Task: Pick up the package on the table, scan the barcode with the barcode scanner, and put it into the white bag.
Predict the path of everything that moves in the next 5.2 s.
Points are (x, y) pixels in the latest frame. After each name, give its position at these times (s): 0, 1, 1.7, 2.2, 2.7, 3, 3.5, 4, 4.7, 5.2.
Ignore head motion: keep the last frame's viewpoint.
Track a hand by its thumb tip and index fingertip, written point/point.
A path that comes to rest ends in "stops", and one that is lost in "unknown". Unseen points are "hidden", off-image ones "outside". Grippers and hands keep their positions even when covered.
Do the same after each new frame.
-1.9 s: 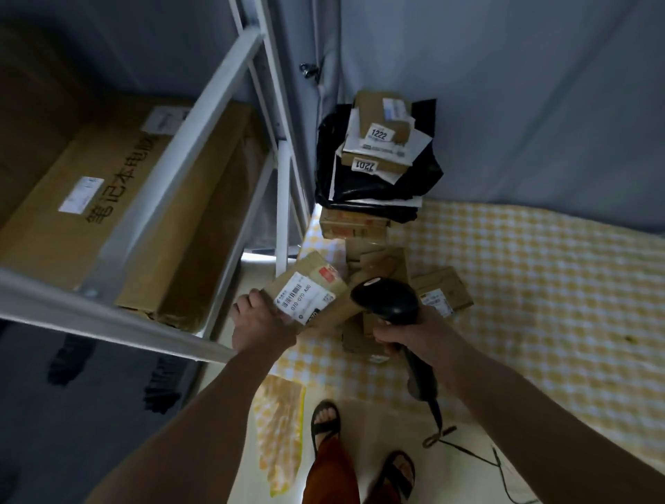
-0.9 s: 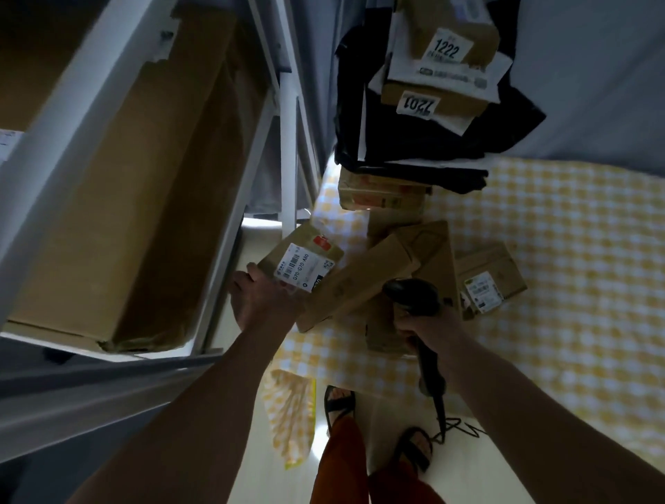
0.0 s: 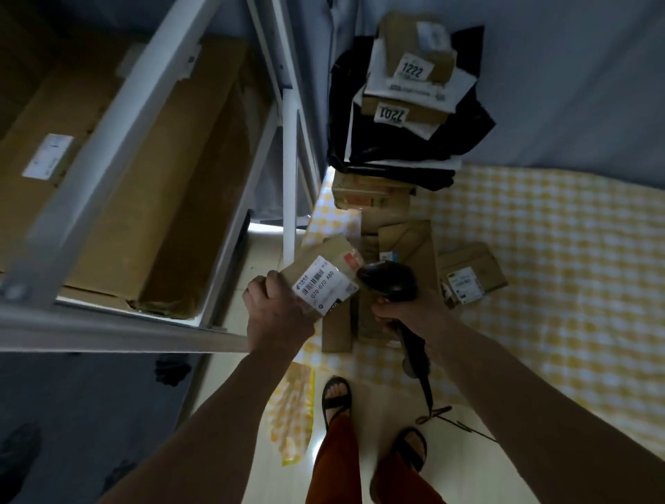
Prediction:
black barcode scanner: (397, 294) outside hidden hidden hidden hidden hidden hidden hidden hidden
left hand: (311, 314)/(277, 278) (376, 359)/(363, 174) outside/(570, 319) unknown
right hand: (373, 315)/(380, 312) outside unknown

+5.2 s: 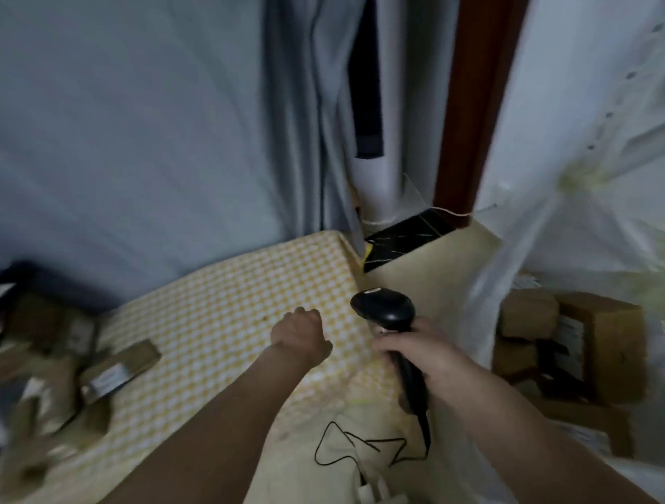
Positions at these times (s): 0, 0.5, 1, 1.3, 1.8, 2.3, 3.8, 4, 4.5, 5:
black barcode scanner: (393, 322) outside outside outside outside (33, 386) (63, 363) (47, 352) outside outside
flat cardboard box with phone drawing: (52, 393) (52, 393) (52, 393) (52, 393) (52, 393) (52, 393) (52, 388) (18, 356) outside outside
left hand: (330, 336)/(315, 315) outside outside outside outside (32, 434)/(22, 437) (11, 407)/(28, 398) outside outside outside
right hand: (371, 349)/(372, 341) outside outside outside outside (13, 409)/(24, 404) (41, 378)/(59, 370) (28, 369)/(42, 364) outside outside

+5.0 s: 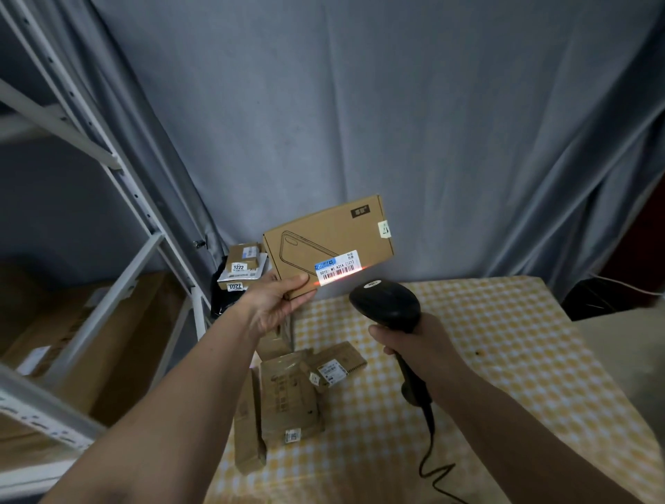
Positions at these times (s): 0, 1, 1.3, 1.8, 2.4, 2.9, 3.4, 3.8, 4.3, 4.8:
black barcode scanner: (394, 315) (446, 313) (505, 324) (645, 465) outside outside outside outside outside outside
flat cardboard box with phone drawing: (328, 245) (381, 262) (453, 270) (564, 352) outside outside outside outside outside outside
left hand: (307, 279)/(306, 270) (364, 264)/(362, 270) (433, 262)/(431, 272) (539, 336)/(544, 340) outside outside outside outside outside outside
right hand: (374, 330)/(378, 336) (413, 322)/(421, 322) (465, 327)/(476, 321) (579, 433)/(604, 435) outside outside outside outside outside outside

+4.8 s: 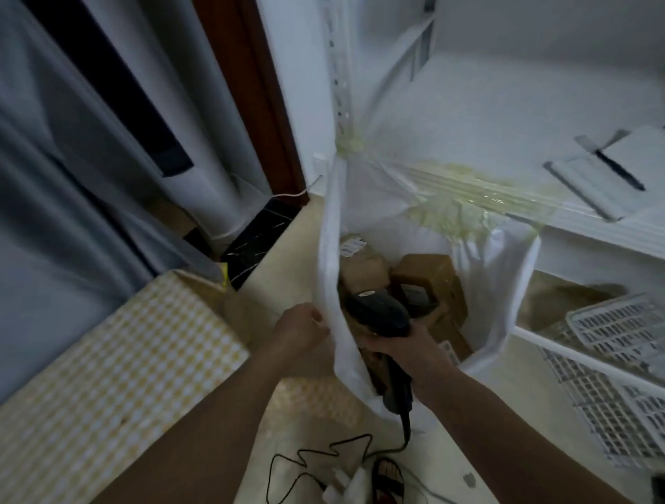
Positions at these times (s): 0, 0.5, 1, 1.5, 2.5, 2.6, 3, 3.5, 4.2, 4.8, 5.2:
black barcode scanner: (384, 323) outside outside outside outside outside outside outside outside hidden hidden
left hand: (328, 327)/(319, 320) outside outside outside outside outside outside outside outside unknown
right hand: (360, 341)/(365, 334) outside outside outside outside outside outside outside outside unknown

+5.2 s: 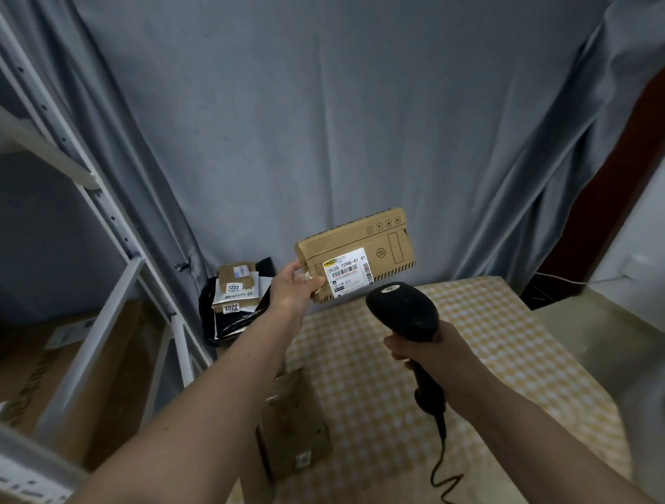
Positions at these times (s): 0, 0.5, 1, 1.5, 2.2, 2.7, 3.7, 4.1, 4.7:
black barcode scanner: (410, 324) (432, 301) (547, 367) outside outside outside outside outside outside
flat cardboard box with striped edge: (355, 256) (400, 238) (513, 278) outside outside outside outside outside hidden
left hand: (323, 283)/(311, 264) (369, 258)/(364, 240) (470, 287)/(471, 270) (656, 375)/(654, 368) outside outside outside outside (573, 384)/(535, 372)
right hand: (385, 343)/(389, 338) (403, 314)/(411, 312) (500, 358)/(513, 357) outside outside outside outside outside outside

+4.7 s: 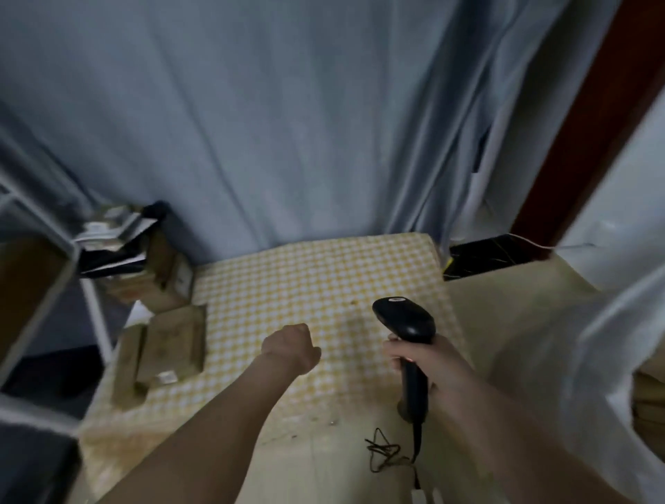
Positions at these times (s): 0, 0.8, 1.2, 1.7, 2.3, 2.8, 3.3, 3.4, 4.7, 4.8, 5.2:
black barcode scanner: (410, 330) (147, 362) (168, 322) (194, 316) (194, 334) (190, 316) (178, 328) (173, 331) (87, 200) (80, 198) (63, 199)
large taped cardboard box: (173, 346) (173, 346) (173, 346) (173, 346) (173, 342) (182, 324) (160, 336) (162, 341) (98, 174) (86, 168) (68, 164)
left hand: (319, 342)/(303, 328) (55, 450)/(47, 447) (91, 375)/(87, 375) (146, 354)/(137, 351) (177, 341)/(153, 341) (186, 318)/(189, 329) (174, 331)/(143, 342) (173, 337)/(137, 346) (62, 203)/(61, 175) (51, 198)/(49, 169) (36, 200)/(34, 170)
right hand: (383, 352)/(384, 349) (123, 392)/(132, 385) (147, 342)/(155, 339) (180, 323)/(182, 323) (179, 336)/(185, 341) (182, 318)/(181, 318) (162, 331)/(169, 335) (157, 334)/(163, 338) (69, 207)/(82, 219) (60, 208)/(81, 218) (46, 208)/(59, 216)

